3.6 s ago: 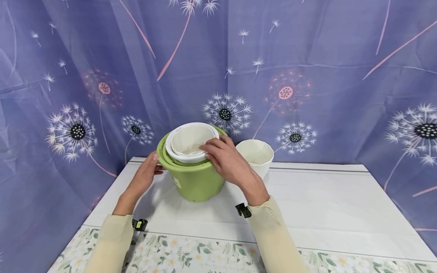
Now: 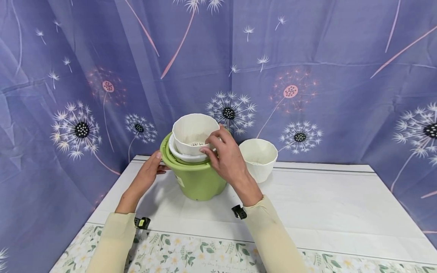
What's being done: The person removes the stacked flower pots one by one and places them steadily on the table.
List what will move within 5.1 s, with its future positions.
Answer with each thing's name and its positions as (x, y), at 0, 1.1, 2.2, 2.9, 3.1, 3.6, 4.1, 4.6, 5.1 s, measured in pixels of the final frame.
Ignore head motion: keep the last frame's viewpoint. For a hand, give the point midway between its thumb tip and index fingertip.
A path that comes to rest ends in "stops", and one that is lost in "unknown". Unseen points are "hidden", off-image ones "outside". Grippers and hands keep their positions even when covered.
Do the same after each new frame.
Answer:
cream faceted flower pot: (195, 135) (197, 131) (204, 123) (211, 117) (215, 116) (227, 113) (242, 111) (254, 114) (258, 116)
right hand: (206, 147) (206, 144) (214, 140) (222, 137) (225, 135) (236, 134) (251, 131) (262, 131) (266, 131)

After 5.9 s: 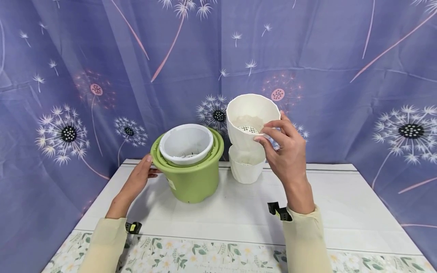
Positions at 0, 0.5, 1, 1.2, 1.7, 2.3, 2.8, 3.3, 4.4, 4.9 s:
cream faceted flower pot: (253, 122) (261, 126) (272, 130) (275, 131) (282, 132) (292, 136) (295, 140) (296, 144) (291, 158) (289, 162)
right hand: (260, 135) (268, 138) (280, 140) (282, 142) (289, 142) (301, 145) (305, 151) (309, 155) (307, 166) (305, 168)

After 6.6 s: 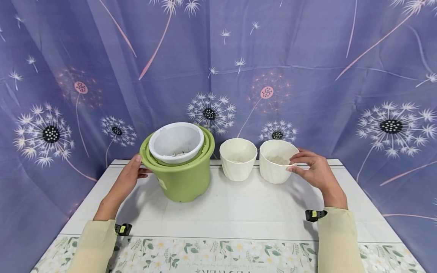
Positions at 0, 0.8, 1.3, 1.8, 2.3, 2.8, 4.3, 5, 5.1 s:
right hand: (291, 167) (293, 162) (293, 157) (288, 154) (281, 152) (272, 151) (246, 153) (230, 153) (228, 153)

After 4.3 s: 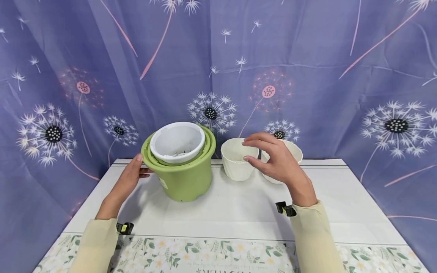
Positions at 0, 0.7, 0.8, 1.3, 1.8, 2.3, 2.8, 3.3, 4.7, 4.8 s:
right hand: (247, 153) (231, 153) (229, 153) (221, 153) (213, 151) (204, 150) (198, 150) (194, 151) (191, 154) (190, 155)

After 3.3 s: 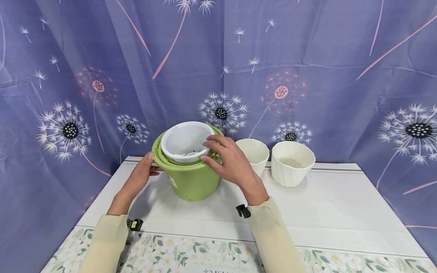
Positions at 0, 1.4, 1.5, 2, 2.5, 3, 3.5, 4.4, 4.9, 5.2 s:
right hand: (204, 151) (201, 154) (201, 155) (200, 155) (199, 155) (197, 155) (197, 154) (196, 150) stops

